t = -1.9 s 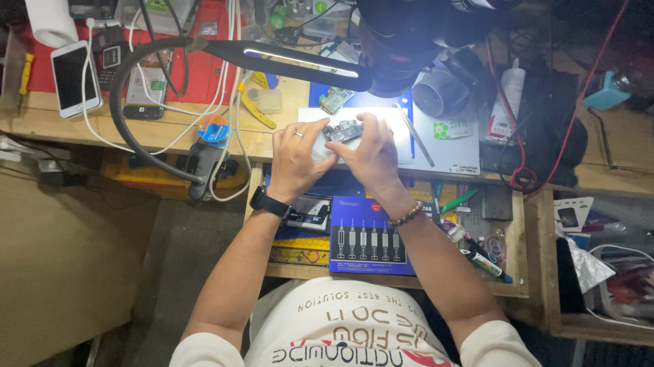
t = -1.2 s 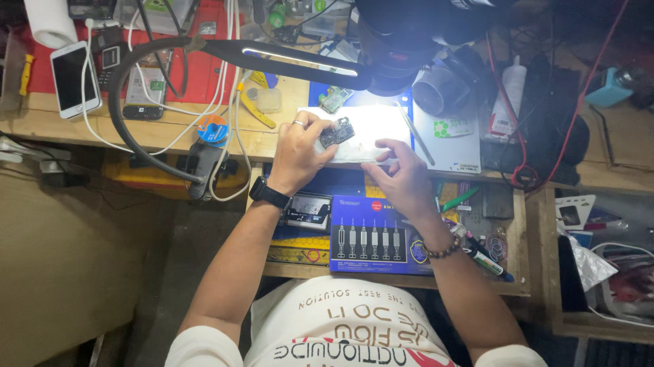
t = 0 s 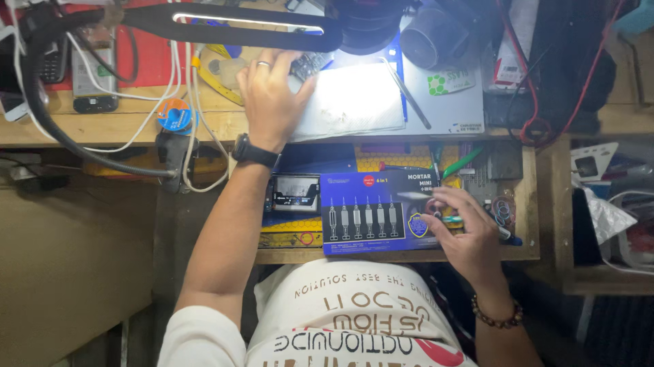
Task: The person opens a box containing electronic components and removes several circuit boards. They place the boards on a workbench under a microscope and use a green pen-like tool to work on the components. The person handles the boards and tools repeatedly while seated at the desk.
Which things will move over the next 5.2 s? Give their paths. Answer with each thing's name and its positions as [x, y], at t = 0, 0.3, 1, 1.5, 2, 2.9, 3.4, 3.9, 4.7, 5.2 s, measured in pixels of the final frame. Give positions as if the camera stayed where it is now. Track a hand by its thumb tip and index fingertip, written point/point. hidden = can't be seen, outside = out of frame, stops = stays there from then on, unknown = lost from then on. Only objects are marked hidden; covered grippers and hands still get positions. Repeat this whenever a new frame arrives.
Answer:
blue screwdriver-set box: [380, 211] [380, 211] [389, 216] [399, 199] [386, 194] [392, 186] stops
green circuit board with silver shields: hidden hidden hidden hidden hidden hidden hidden hidden [418, 225] [443, 194]
small dark gray circuit board: hidden hidden hidden [425, 197] [425, 197] [437, 181] [427, 178] [446, 174] [458, 177] hidden
left hand: [314, 76]/[297, 55] [343, 210]/[351, 174] [342, 260]/[342, 229] [354, 168]/[351, 135] [341, 105]/[334, 81] [339, 127]/[339, 101] [339, 129]/[340, 101] [360, 180]/[359, 175] [383, 191]/[387, 179] [381, 191]/[386, 179]
right hand: [423, 217]/[434, 193] [431, 252]/[441, 213] [453, 248]/[460, 233] [470, 208]/[500, 164] [434, 212]/[440, 190] [451, 185]/[451, 176] [449, 178]/[445, 170] [462, 174]/[466, 167] [432, 224]/[439, 188] [459, 187]/[463, 184]

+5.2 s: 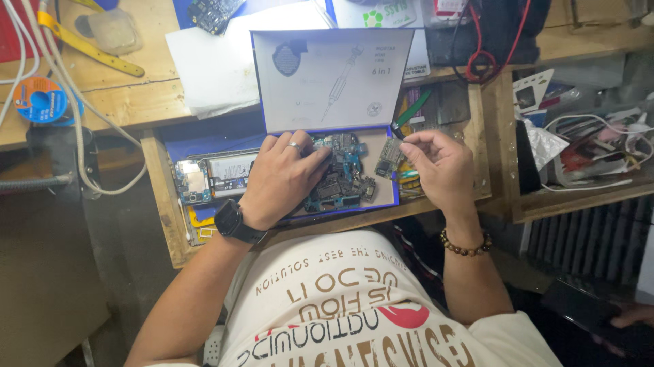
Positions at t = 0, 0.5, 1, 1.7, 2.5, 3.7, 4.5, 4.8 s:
blue screwdriver-set box: [333, 156] [333, 156] [335, 156] [322, 182] [340, 182] stops
dark blue circuit board: [216, 13] [216, 13] [216, 13] [216, 13] [216, 13] [214, 21] [198, 17] [198, 17]
green circuit board with silver shields: [388, 157] [363, 151] [274, 132] [193, 95] [212, 80] [228, 85] [242, 76] [248, 63]
left hand: [324, 166]/[326, 151] [332, 157]/[334, 135] [258, 134]/[253, 114] [188, 107]/[162, 75] [212, 99]/[186, 68] [204, 39]/outside [245, 103]/[230, 88] [251, 82]/[235, 74]
right hand: [403, 146]/[406, 142] [377, 141]/[375, 137] [394, 102]/[407, 77] [352, 230]/[338, 162] [324, 186]/[318, 128] [246, 92]/[235, 72] [258, 74]/[251, 53] [269, 66]/[261, 43]

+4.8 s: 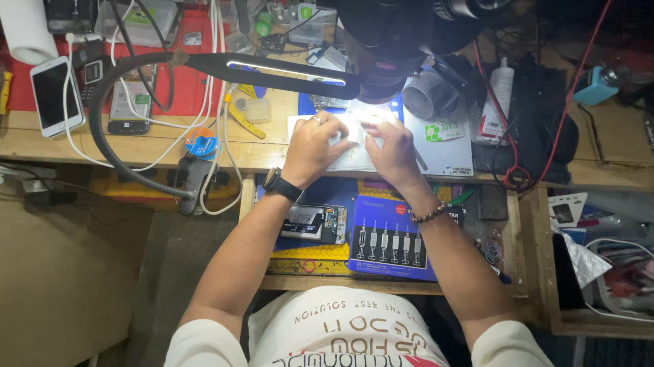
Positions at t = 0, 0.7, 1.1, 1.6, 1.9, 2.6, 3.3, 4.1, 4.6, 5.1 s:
green circuit board with silver shields: [354, 131] [361, 121] [365, 119] [370, 122] [368, 117] stops
left hand: [352, 144]/[343, 137] [353, 137]/[349, 129] [354, 135]/[351, 128] [356, 136]/[355, 129] [355, 134]/[354, 129] [354, 135]/[353, 129] [353, 133]/[352, 128] [352, 133]/[351, 127] [354, 134]/[353, 128] [354, 138]/[353, 134]

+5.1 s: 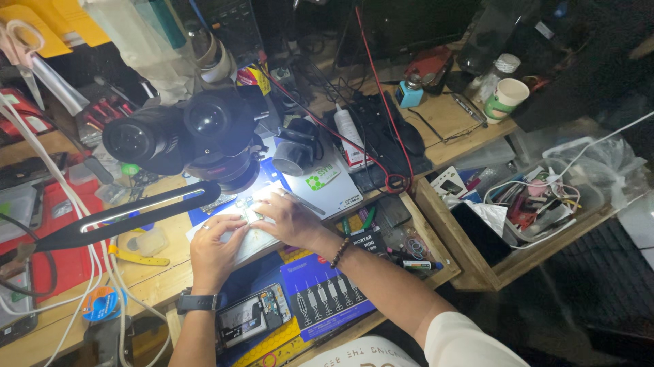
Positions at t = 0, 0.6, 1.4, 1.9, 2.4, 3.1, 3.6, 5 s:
left hand: [245, 227]/[242, 225] [245, 231]/[242, 224] [247, 231]/[245, 224] [245, 227]/[243, 221] [224, 223]/[222, 217] [206, 201]/[194, 188] [238, 224]/[237, 215] [246, 228]/[243, 221]

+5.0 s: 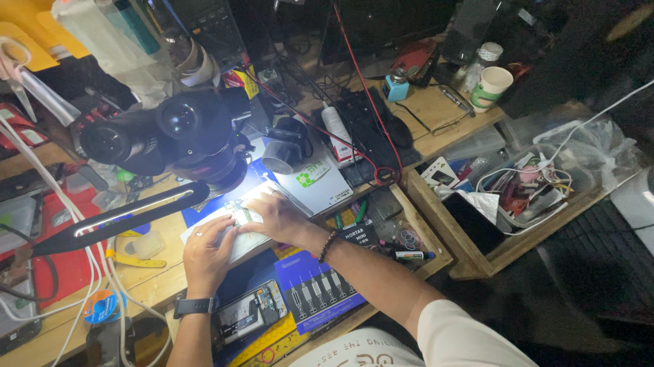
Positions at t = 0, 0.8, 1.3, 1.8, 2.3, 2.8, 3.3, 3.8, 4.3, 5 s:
green circuit board with silver shields: [239, 213] [242, 214] [239, 216] [238, 210] [237, 211] [239, 210] [251, 195] [236, 223] [236, 223] [243, 224]
left hand: [235, 230]/[232, 222] [237, 230]/[234, 223] [234, 230]/[232, 222] [232, 226]/[228, 223] [231, 227]/[226, 227] [231, 227]/[226, 222] [209, 220]/[197, 210] [203, 212]/[199, 211] [212, 213]/[202, 204] [255, 232]/[233, 223]
right hand: [241, 230]/[244, 206] [243, 232]/[246, 205] [240, 232]/[243, 205] [242, 227]/[246, 200] [242, 227]/[249, 200] [243, 227]/[241, 194] [247, 212]/[249, 185] [243, 241]/[240, 206] [246, 241]/[243, 205] [356, 265]/[359, 236]

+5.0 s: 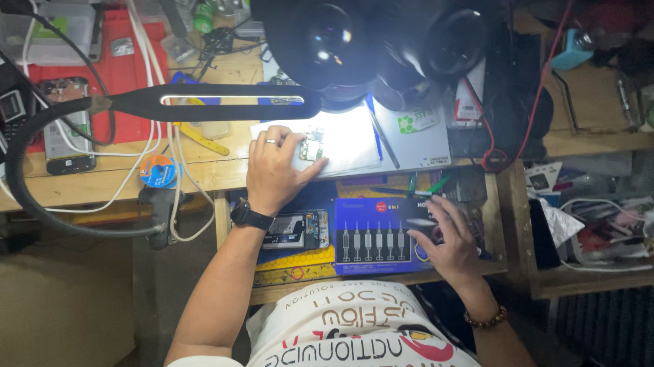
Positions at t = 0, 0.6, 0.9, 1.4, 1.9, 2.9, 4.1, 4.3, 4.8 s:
green circuit board with silver shields: [312, 146] [309, 147] [307, 152] [308, 143] [309, 145] [302, 136] [303, 138] stops
left hand: [323, 159]/[303, 141] [322, 165]/[302, 146] [322, 168]/[302, 147] [316, 156]/[302, 136] [315, 150]/[301, 133] [293, 148]/[287, 131] [286, 145]/[284, 134] [286, 145]/[284, 135] [293, 150]/[284, 134]
right hand: [413, 231]/[431, 204] [423, 239]/[446, 226] [419, 238]/[437, 228] [384, 187]/[396, 168] [326, 196]/[326, 147] stops

